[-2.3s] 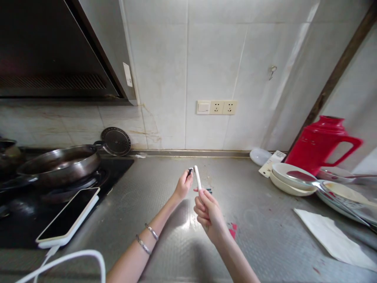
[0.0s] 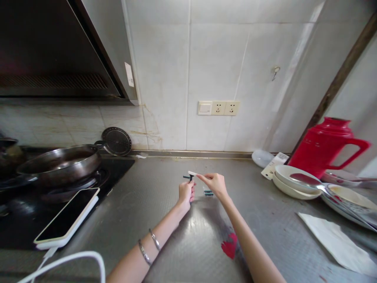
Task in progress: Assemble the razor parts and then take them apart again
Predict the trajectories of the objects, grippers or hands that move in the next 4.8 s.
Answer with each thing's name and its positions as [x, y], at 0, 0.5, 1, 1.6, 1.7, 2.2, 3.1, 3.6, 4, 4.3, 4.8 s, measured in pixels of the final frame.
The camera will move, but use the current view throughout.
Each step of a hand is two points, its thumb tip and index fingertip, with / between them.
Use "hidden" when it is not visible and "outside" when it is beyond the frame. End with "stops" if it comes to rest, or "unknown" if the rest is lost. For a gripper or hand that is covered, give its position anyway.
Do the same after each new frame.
white toothbrush: [198, 175] [201, 175] [207, 173] [201, 173] [202, 173] [215, 165] [202, 207] stops
razor handle: [191, 186] [191, 185] [188, 180] [192, 183] [191, 183] [186, 179] stops
left hand: [194, 179]/[194, 184] [195, 178]/[195, 184] [193, 176]/[192, 181] [196, 177]/[195, 183] [196, 177]/[195, 183] [190, 172]/[190, 178] [192, 173]/[192, 179] stops
right hand: [201, 175]/[204, 181] [204, 174]/[206, 181] [207, 174]/[210, 179] [205, 173]/[206, 179] [205, 173]/[206, 179] [216, 171]/[213, 172] [202, 198]/[203, 200] [212, 185]/[212, 188] [210, 190]/[207, 192] stops

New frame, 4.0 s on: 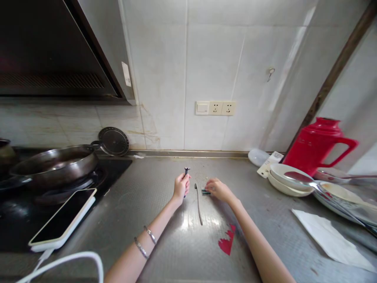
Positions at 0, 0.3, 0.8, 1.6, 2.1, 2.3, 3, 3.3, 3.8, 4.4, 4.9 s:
razor handle: [185, 180] [186, 180] [186, 180] [185, 179] [187, 179] [189, 179] [193, 180] stops
green razor cartridge: [205, 190] [206, 190] [205, 190] [202, 176] [196, 171] [195, 171] [195, 171] [194, 171] [195, 171] [195, 172] [190, 168]
left hand: [190, 174]/[190, 179] [190, 174]/[190, 179] [190, 174]/[190, 179] [191, 175]/[191, 179] [188, 176]/[191, 179] [191, 179]/[194, 180] [197, 183]/[197, 181] [197, 183]/[196, 181] [197, 183]/[197, 181] [197, 184]/[197, 182] [192, 175]/[195, 174]
right hand: [207, 189]/[205, 191] [208, 190]/[205, 192] [208, 189]/[207, 192] [203, 177]/[201, 176] [201, 173]/[200, 173] [200, 173]/[199, 172] [200, 172]/[198, 171] [199, 172]/[198, 171] [199, 173]/[198, 172] [199, 173]/[198, 173] [197, 184]/[196, 187]

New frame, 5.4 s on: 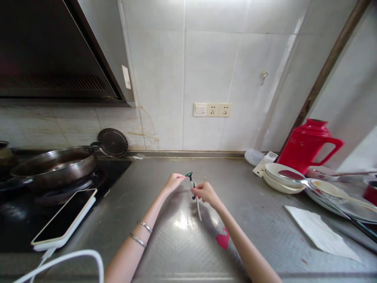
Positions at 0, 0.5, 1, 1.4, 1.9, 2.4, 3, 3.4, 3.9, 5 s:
razor handle: [193, 187] [189, 196] [189, 197] [192, 196] stops
green razor cartridge: [189, 175] [188, 184] stops
green razor cartridge: [183, 176] [183, 176] [183, 176] [183, 176] [184, 175] [199, 182] [203, 183] [206, 186] [205, 188] [204, 189]
left hand: [185, 177]/[187, 179] [175, 175]/[179, 176] [177, 178]/[180, 175] [181, 177]/[182, 176] [182, 176]/[182, 177] [197, 184]/[196, 183] [201, 188]/[200, 177] [205, 195]/[204, 183] [203, 194]/[204, 183] [191, 175]/[191, 177]
right hand: [192, 190]/[194, 197] [192, 197]/[191, 198] [192, 191]/[193, 196] [211, 183]/[209, 190] [211, 182]/[208, 186] [204, 183]/[202, 181] [206, 184]/[205, 185] [210, 186]/[208, 186] [209, 188]/[206, 188] [203, 187]/[204, 190]

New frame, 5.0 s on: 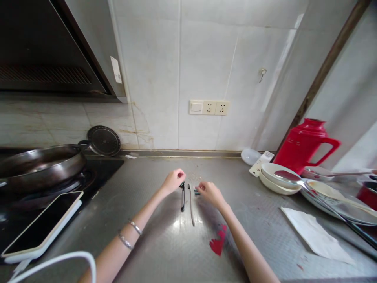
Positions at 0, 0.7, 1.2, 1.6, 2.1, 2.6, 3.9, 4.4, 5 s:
white toothbrush: [191, 205] [191, 205] [191, 205] [191, 205] [192, 199] [214, 188] [239, 201] stops
razor handle: [183, 199] [181, 200] [219, 191] [228, 196] [229, 201] stops
green razor cartridge: [182, 185] [180, 184] [212, 178] [221, 183] hidden hidden [221, 183] stops
green razor cartridge: [197, 191] [197, 191] [197, 191] [197, 191] [197, 191] [197, 191] [197, 191] [209, 193] [232, 187]
clear plastic cartridge case: [197, 191] [197, 191] [197, 191] [197, 191] [197, 191] hidden [198, 190] [208, 194] [232, 187]
left hand: [185, 176]/[185, 177] [171, 191]/[167, 198] [184, 209]/[181, 214] [193, 210]/[189, 213] [192, 203]/[190, 207] [215, 198]/[208, 198] [198, 197]/[194, 188] [208, 202]/[205, 190] [204, 194]/[202, 188]
right hand: [197, 188]/[198, 192] [182, 196]/[183, 194] [217, 188]/[219, 193] [225, 194]/[229, 199] [215, 187]/[219, 195] [212, 183]/[214, 191] [233, 184]/[237, 190] [219, 204]/[212, 185] [233, 195]/[228, 184]

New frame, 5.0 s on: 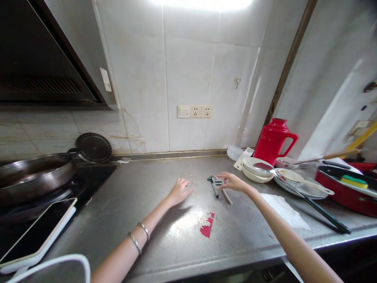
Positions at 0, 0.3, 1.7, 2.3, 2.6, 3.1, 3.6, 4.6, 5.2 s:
razor handle: [214, 189] [214, 189] [214, 189] [214, 189] [214, 189] [214, 189] [213, 188] [195, 180] [179, 181]
green razor cartridge: [210, 178] [210, 178] [210, 178] [210, 178] [210, 178] [210, 178] [210, 179] [191, 170] [178, 170]
green razor cartridge: [218, 181] [228, 185] stops
clear plastic cartridge case: [218, 181] [228, 185] stops
left hand: [194, 189]/[192, 184] [184, 184]/[185, 186] [168, 191]/[169, 195] [167, 190]/[167, 193] [167, 190]/[167, 193] [167, 190]/[167, 194] [167, 190]/[167, 194] [177, 190]/[176, 194] [185, 190]/[181, 193]
right hand: [220, 188]/[215, 178] [231, 189]/[227, 181] [191, 189]/[193, 194] [191, 189]/[193, 194] [194, 185]/[196, 190] [216, 185]/[218, 188] [216, 187]/[216, 188] [197, 180]/[199, 184] [182, 181]/[184, 185]

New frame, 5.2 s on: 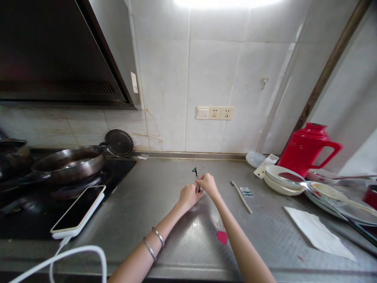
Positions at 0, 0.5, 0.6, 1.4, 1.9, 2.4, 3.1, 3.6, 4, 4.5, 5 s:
white toothbrush: [242, 197] [242, 197] [242, 197] [242, 197] [233, 194] [197, 190] stops
razor handle: [197, 181] [187, 183] [183, 183] [182, 187] [184, 184] [187, 187] [189, 189] [189, 189] [189, 189] [189, 189] hidden
green razor cartridge: [194, 170] [186, 172] [181, 173] [181, 177] [182, 175] [184, 178] [185, 178] [185, 178] [185, 178] hidden hidden
green razor cartridge: [247, 193] [247, 193] [247, 193] [247, 193] [247, 193] [247, 193] [247, 193] [247, 192] [246, 191] [210, 184] [203, 187]
clear plastic cartridge case: [246, 192] [246, 192] [246, 192] [246, 192] [246, 192] [246, 192] [246, 192] [246, 191] [246, 190] [211, 183] [204, 186]
left hand: [201, 191]/[197, 193] [188, 190]/[186, 192] [184, 191]/[182, 193] [184, 190]/[179, 193] [185, 187]/[182, 190] [188, 189]/[185, 191] [179, 180]/[176, 186] [163, 172]/[160, 178] [166, 173]/[164, 177] [199, 192]/[197, 180] [203, 195]/[200, 184]
right hand: [198, 182]/[200, 186] [203, 181]/[203, 188] [212, 184]/[212, 190] [242, 196]/[245, 202] [230, 194]/[234, 200] [196, 190]/[197, 192] [224, 188]/[221, 186] unknown

